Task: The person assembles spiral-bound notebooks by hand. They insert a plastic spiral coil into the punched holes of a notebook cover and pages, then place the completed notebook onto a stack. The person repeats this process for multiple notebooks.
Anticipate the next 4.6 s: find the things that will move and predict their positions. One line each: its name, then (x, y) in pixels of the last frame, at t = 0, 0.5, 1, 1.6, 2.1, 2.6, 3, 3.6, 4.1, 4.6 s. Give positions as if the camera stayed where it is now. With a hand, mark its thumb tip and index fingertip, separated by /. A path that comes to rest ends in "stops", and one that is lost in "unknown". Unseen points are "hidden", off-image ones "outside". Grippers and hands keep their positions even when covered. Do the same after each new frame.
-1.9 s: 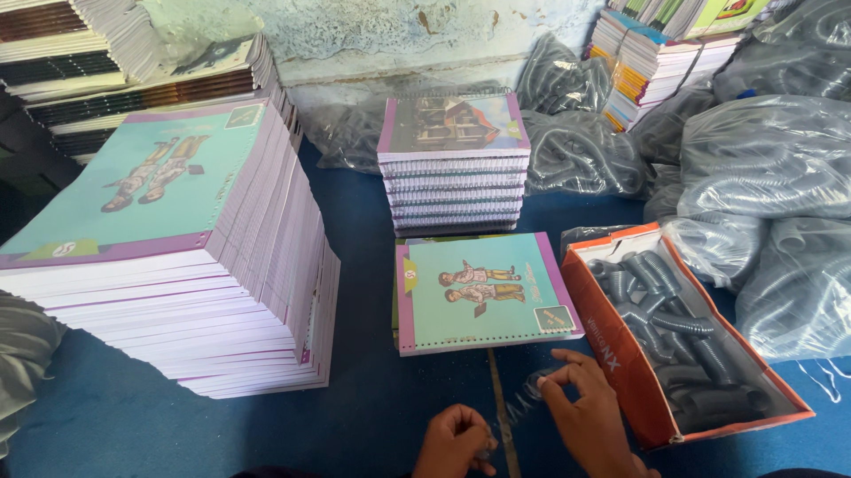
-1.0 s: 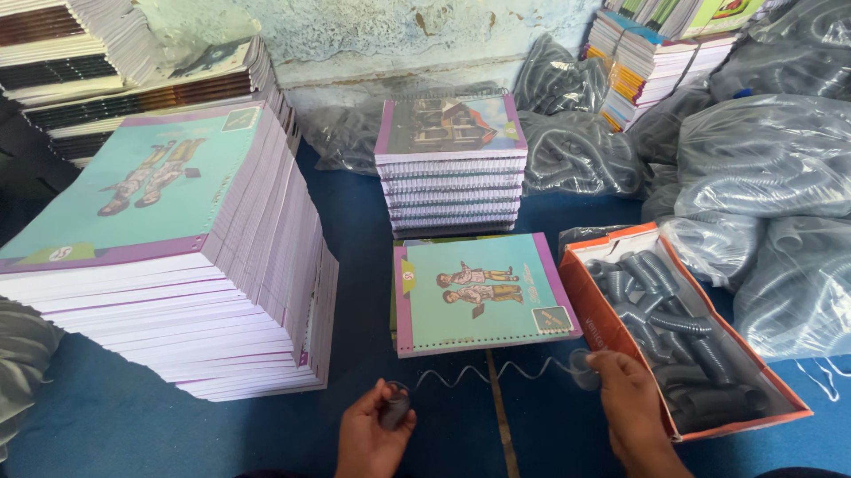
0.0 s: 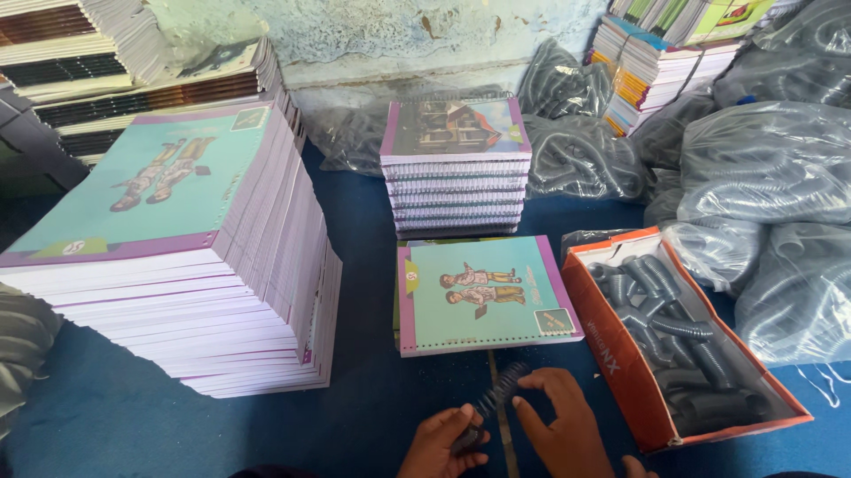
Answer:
clear plastic spiral coil: (492, 401) (492, 428) (495, 419) (516, 409) (496, 402) (491, 381) (483, 381) (496, 406) (493, 431) (496, 423)
left hand: (466, 404)/(478, 420) (479, 424)/(491, 426) (492, 434)/(494, 430) (480, 429)/(485, 423) (446, 425)/(457, 414) (386, 384)/(390, 395) (361, 383)/(367, 392) (467, 411)/(481, 423) (483, 422)/(489, 431) (479, 411)/(462, 418)
right hand: (518, 403)/(527, 387) (487, 435)/(488, 417) (498, 427)/(500, 419) (542, 389)/(551, 392) (538, 390)/(546, 397) (590, 368)/(592, 381) (596, 368)/(596, 381) (515, 410)/(518, 381) (495, 438)/(497, 426) (505, 428)/(513, 420)

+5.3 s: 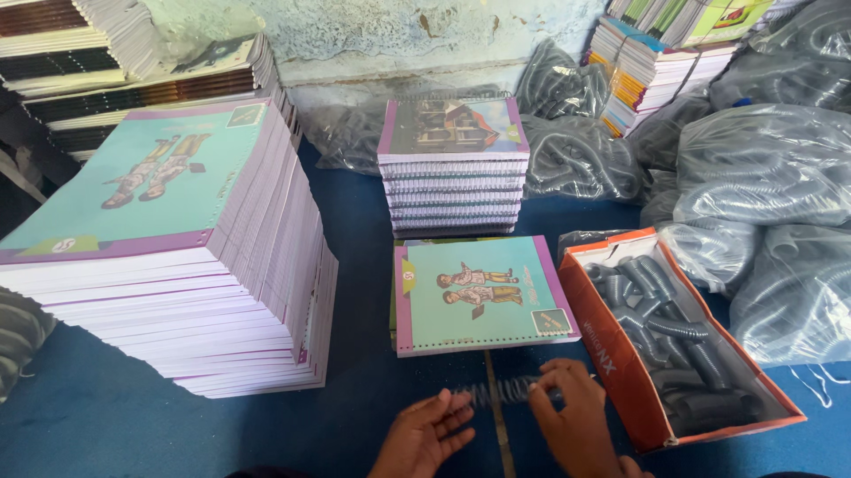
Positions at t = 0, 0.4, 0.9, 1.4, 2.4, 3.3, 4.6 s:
clear plastic spiral coil: (495, 393) (484, 361) (467, 361) (455, 370) (479, 414) (471, 405) (462, 419)
left hand: (445, 391)/(461, 400) (366, 370)/(376, 377) (272, 383)/(284, 382) (214, 402)/(231, 391) (427, 385)/(443, 405) (436, 415)/(449, 408) (470, 425)/(461, 418)
right hand: (534, 391)/(541, 391) (597, 350)/(601, 357) (647, 344)/(634, 349) (676, 344)/(670, 353) (502, 414)/(508, 412) (515, 396)/(507, 393) (502, 399)/(495, 410)

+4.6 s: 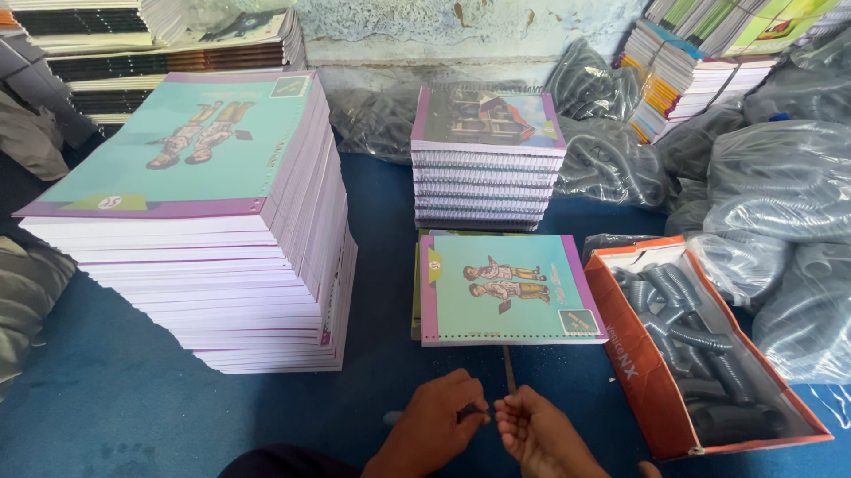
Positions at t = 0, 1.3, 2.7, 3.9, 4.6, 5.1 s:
clear plastic spiral coil: (473, 413) (407, 366) (415, 361) (421, 364) (406, 375) (404, 380)
left hand: (486, 420)/(477, 412) (418, 356)/(413, 355) (426, 329)/(424, 350) (430, 335)/(435, 357) (435, 346)/(430, 342) (428, 344)/(430, 346)
right hand: (512, 397)/(504, 407) (435, 361)/(426, 364) (441, 355)/(432, 364) (442, 357)/(436, 362) (444, 352)/(431, 361) (444, 350)/(428, 367)

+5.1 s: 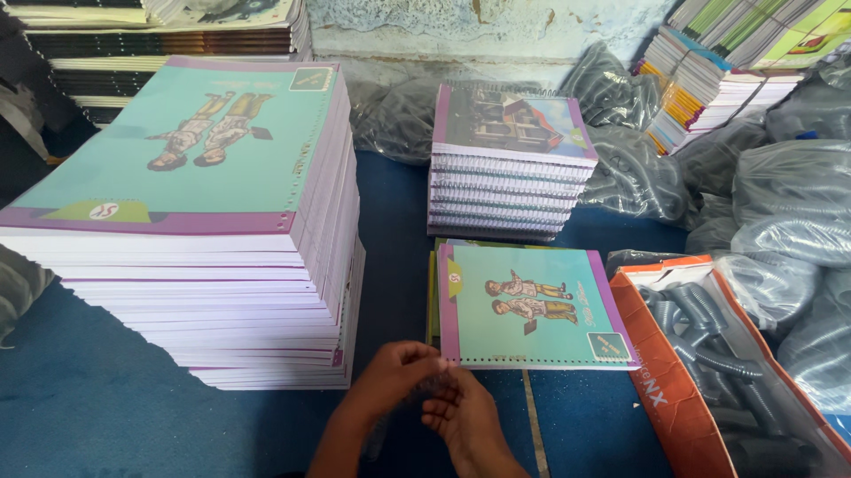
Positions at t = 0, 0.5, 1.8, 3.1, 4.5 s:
clear plastic spiral coil: (412, 396) (408, 401) (426, 372) (429, 371) (426, 378)
left hand: (440, 359)/(440, 361) (438, 348)/(445, 373) (431, 376)/(425, 362) (446, 357)/(437, 346) (433, 360)/(427, 349)
right hand: (455, 365)/(436, 382) (452, 368)/(431, 383) (452, 361)/(442, 377) (463, 360)/(439, 384) (447, 369)/(447, 361)

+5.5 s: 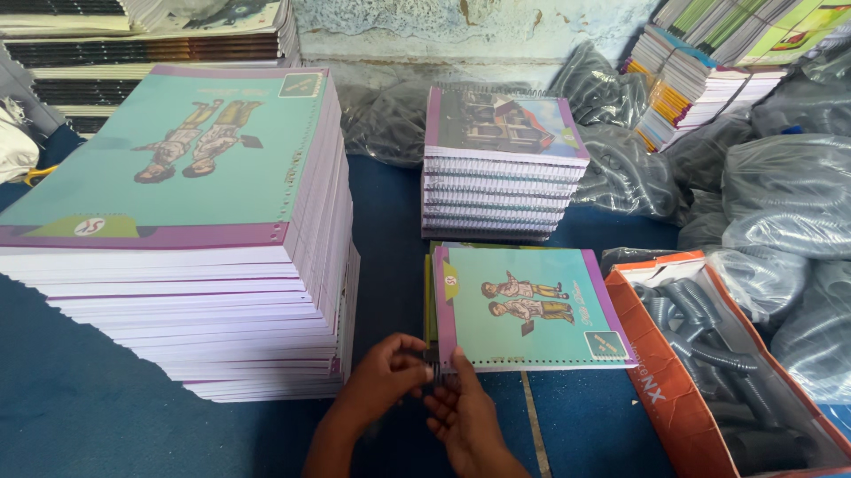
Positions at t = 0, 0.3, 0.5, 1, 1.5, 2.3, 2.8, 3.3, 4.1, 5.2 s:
left hand: (428, 372)/(423, 352) (430, 364)/(426, 354) (435, 378)/(429, 343) (435, 384)/(425, 344) (432, 384)/(423, 351) (432, 394)/(430, 361) (433, 358)/(425, 384) (432, 378)/(430, 375) (426, 360)/(427, 371) (438, 397)/(431, 362)
right hand: (460, 352)/(437, 378) (461, 358)/(442, 370) (461, 355)/(441, 372) (452, 359)/(447, 369) (446, 362)/(443, 372) (464, 352)/(455, 369) (461, 364)/(450, 361) (457, 367)/(449, 367) (471, 374)/(466, 379) (474, 355)/(452, 367)

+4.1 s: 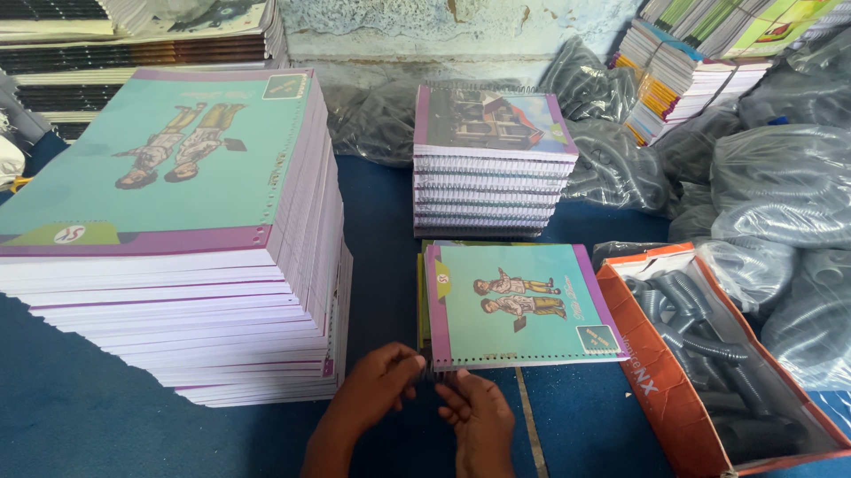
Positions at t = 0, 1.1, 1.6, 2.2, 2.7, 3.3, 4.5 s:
left hand: (421, 359)/(422, 370) (434, 396)/(427, 361) (434, 364)/(430, 380) (432, 371)/(422, 374) (432, 373)/(430, 369) (434, 386)/(428, 373) (440, 384)/(425, 356)
right hand: (466, 372)/(462, 376) (469, 353)/(448, 365) (452, 361)/(452, 351) (448, 366)/(451, 363) (458, 356)/(446, 373) (472, 368)/(464, 377) (458, 357)/(459, 361)

